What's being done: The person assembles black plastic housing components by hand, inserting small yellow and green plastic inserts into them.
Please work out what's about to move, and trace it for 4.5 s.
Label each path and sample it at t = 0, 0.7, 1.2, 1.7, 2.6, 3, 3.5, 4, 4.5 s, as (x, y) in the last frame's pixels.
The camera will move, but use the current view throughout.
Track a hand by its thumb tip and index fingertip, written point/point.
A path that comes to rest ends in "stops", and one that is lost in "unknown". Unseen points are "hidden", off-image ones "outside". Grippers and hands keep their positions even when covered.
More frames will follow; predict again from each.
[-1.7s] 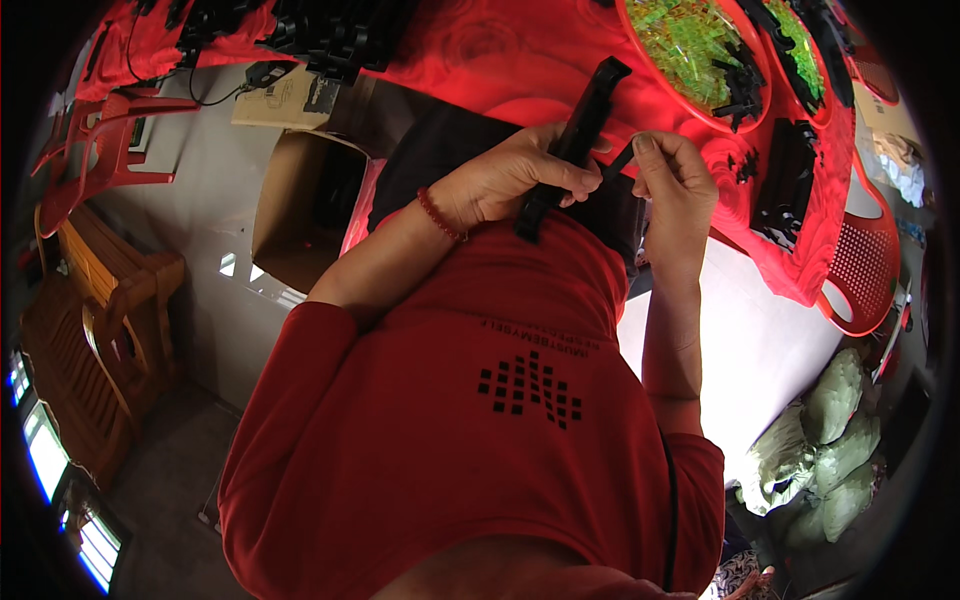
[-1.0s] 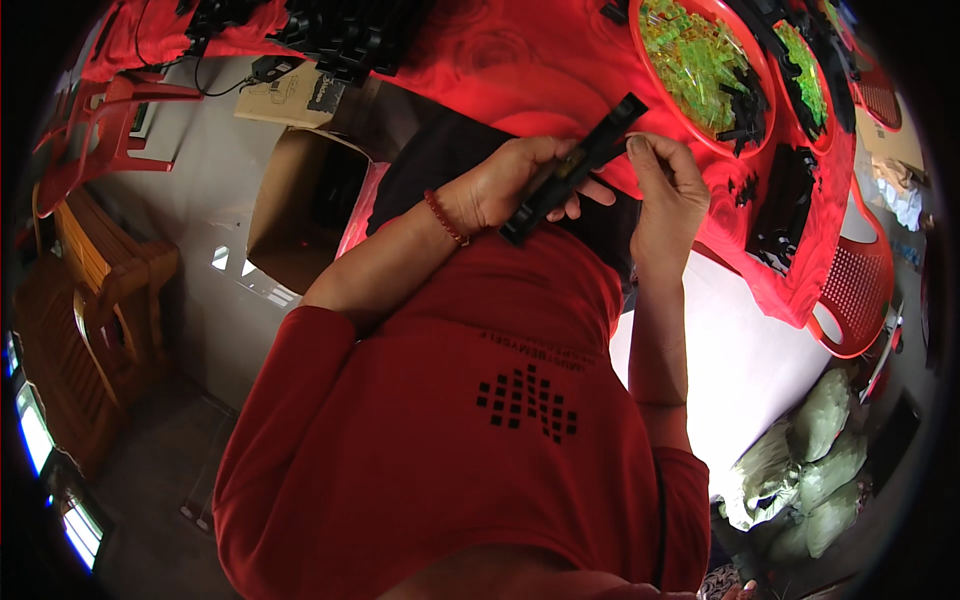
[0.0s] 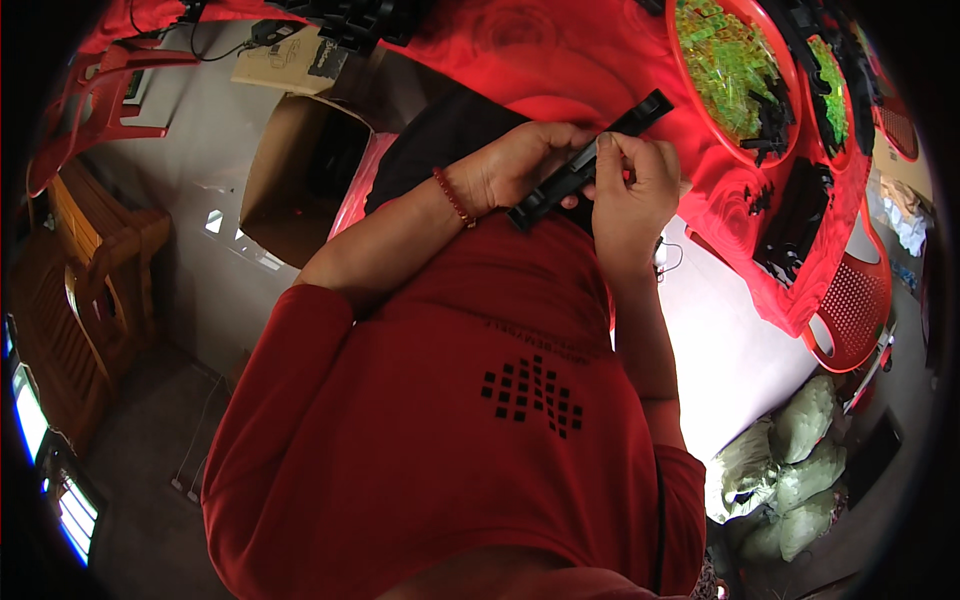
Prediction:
long black plastic housing: (586, 160) (594, 157) (601, 151) (603, 160) (599, 163) (619, 178) (617, 179) (615, 187) (616, 170)
left hand: (584, 129)/(606, 154) (589, 165)/(583, 157) (587, 162)/(593, 160) (593, 164)/(592, 163) (597, 170)/(590, 174) (606, 183)/(606, 180) (604, 185)/(609, 178) (603, 188)/(606, 160) (587, 134)/(613, 136)
right hand: (601, 142)/(605, 146) (606, 148)/(607, 152) (613, 166)/(640, 145) (576, 178)/(599, 171) (573, 189)/(605, 183) (676, 177)/(704, 146) (670, 173)/(692, 153) (654, 191)/(677, 169) (707, 168)/(710, 145)

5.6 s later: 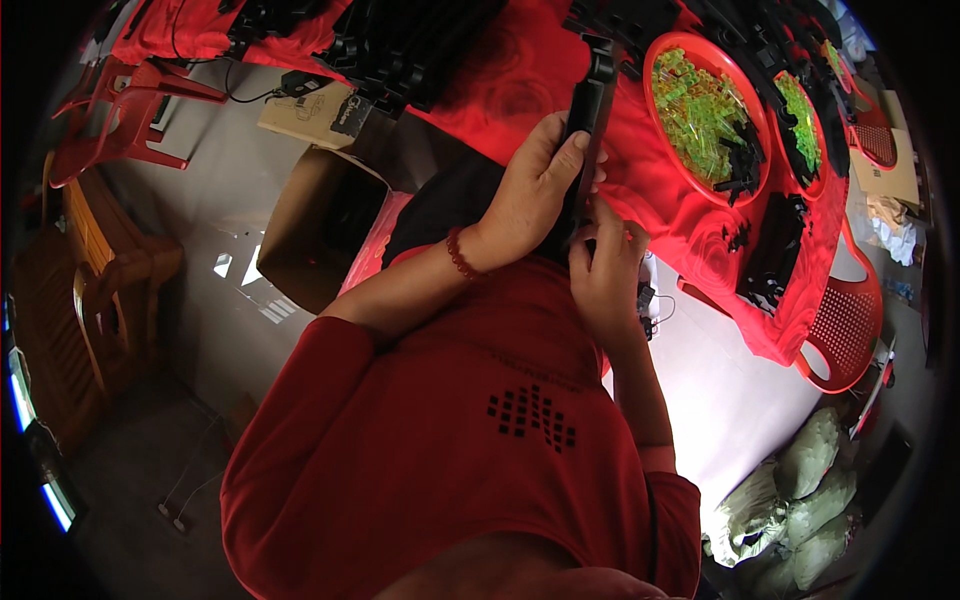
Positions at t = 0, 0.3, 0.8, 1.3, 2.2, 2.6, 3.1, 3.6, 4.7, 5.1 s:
long black plastic housing: (581, 147) (611, 174) (613, 205) (620, 212) (606, 220) (609, 214) (602, 216) (607, 211) (567, 134) (569, 132)
left hand: (582, 142)/(597, 128) (605, 182)/(616, 150) (604, 208)/(614, 191) (607, 223)/(620, 199) (597, 222)/(601, 209) (581, 230)/(605, 199) (572, 210)/(610, 198) (594, 218)/(605, 197) (563, 132)/(565, 117) (568, 130)/(569, 118)
right hand: (579, 237)/(594, 196) (684, 191)/(703, 153) (688, 217)/(694, 164) (703, 212)/(699, 171) (666, 230)/(678, 190) (701, 201)/(690, 166) (700, 190)/(682, 163) (693, 189)/(680, 159) (687, 115)/(673, 90) (663, 106)/(668, 94)

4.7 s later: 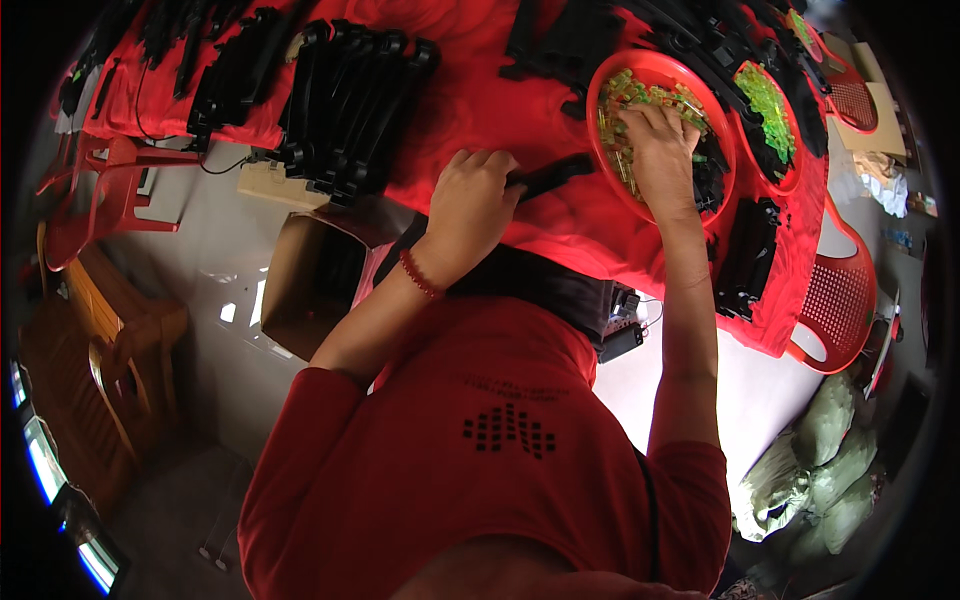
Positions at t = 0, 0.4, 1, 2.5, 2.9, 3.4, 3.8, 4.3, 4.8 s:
small yellow-green plastic insert: hidden (608, 138) (541, 183) hidden hidden hidden hidden hidden hidden
small yellow-green plastic insert: hidden hidden hidden (597, 175) (605, 176) (607, 181) (595, 184) (554, 182) (550, 181)
left hand: (514, 186)/(514, 171) (519, 182)/(519, 168) (514, 187)/(523, 174) (518, 195)/(559, 192) (508, 195)/(530, 182) (518, 190)/(543, 179) (512, 202)/(510, 168) (501, 207)/(499, 173) (502, 206)/(500, 174)
right hand: (642, 138)/(624, 115) (610, 146)/(614, 132) (554, 185)/(551, 179) (604, 184)/(606, 172) (612, 185)/(614, 173) (614, 190)/(618, 175) (602, 191)/(606, 180) (560, 189)/(563, 180) (558, 186)/(560, 180)

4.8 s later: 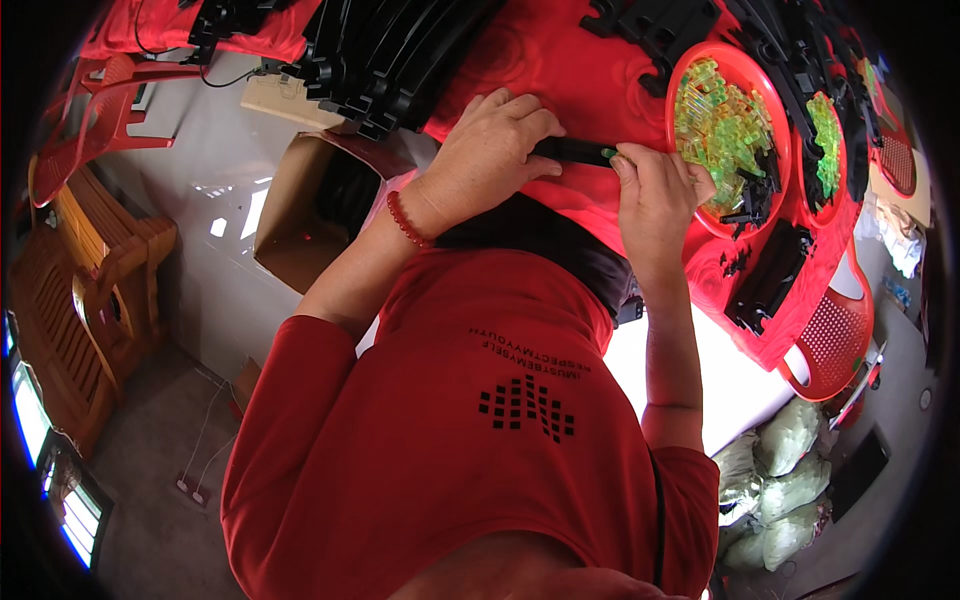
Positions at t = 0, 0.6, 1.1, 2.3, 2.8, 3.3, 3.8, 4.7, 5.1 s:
long black plastic housing: (558, 148) (559, 148) (563, 150) (574, 153) (576, 148) (586, 175) (582, 231) (574, 224) (574, 218)
left hand: (551, 168)/(557, 133) (552, 169)/(559, 134) (554, 167)/(558, 133) (576, 143)/(564, 129) (563, 147)/(556, 134) (568, 185)/(586, 159) (563, 203)/(600, 212) (563, 218)/(583, 209) (559, 212)/(581, 201)
right hand: (617, 161)/(622, 156) (619, 158)/(623, 155) (619, 158)/(625, 157) (616, 158)/(625, 157) (702, 158)/(706, 152) (696, 159)/(713, 134) (662, 169)/(664, 156) (573, 250)/(596, 212) (568, 243)/(593, 211)

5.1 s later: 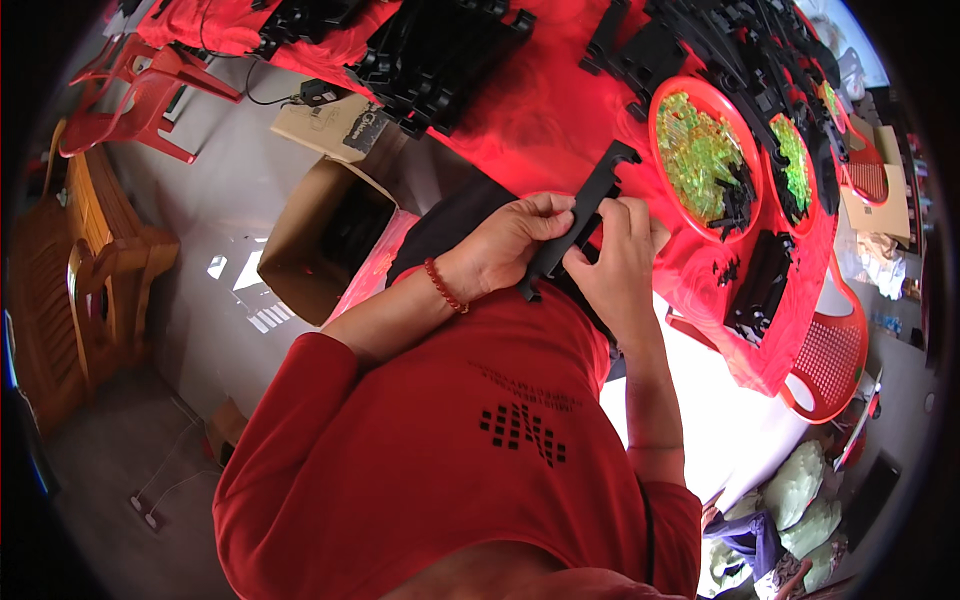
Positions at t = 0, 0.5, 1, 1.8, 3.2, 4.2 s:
long black plastic housing: (579, 217) (577, 211) (569, 204) (573, 149) (570, 115) (561, 75)
left hand: (566, 212)/(584, 205) (565, 208)/(578, 203) (555, 200)/(565, 193) (559, 144)/(569, 150) (564, 157)/(560, 108) (538, 92)/(567, 93)
right hand: (574, 243)/(597, 206) (575, 237)/(596, 200) (569, 231)/(586, 192) (571, 174)/(590, 126) (567, 142)/(598, 96) (592, 104)/(599, 69)

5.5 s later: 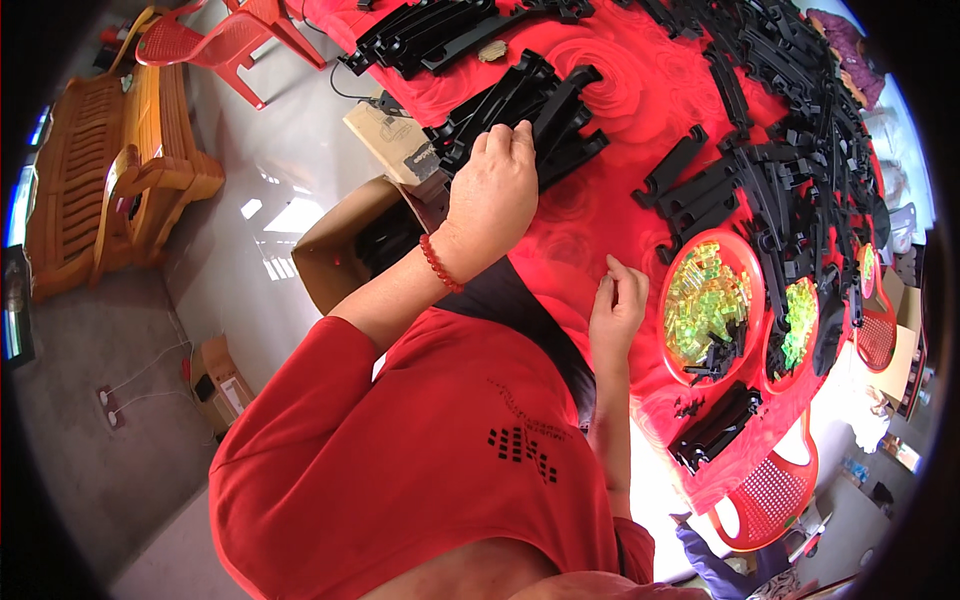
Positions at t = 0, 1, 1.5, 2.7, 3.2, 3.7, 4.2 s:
long black plastic housing: (670, 163) (670, 163) (670, 163) (677, 208) (661, 244) (661, 271) (667, 274)
left hand: (527, 159)/(522, 128) (526, 147)/(529, 116) (576, 145)/(587, 111) (678, 212)/(678, 209) (653, 215)/(678, 249) (645, 251)/(658, 263) (650, 261)/(661, 270)
right hand: (607, 279)/(609, 258) (601, 279)/(601, 260) (599, 281)/(601, 262) (591, 284)/(596, 261) (640, 330)/(641, 321) (682, 303)/(694, 310) (685, 312)/(695, 311)

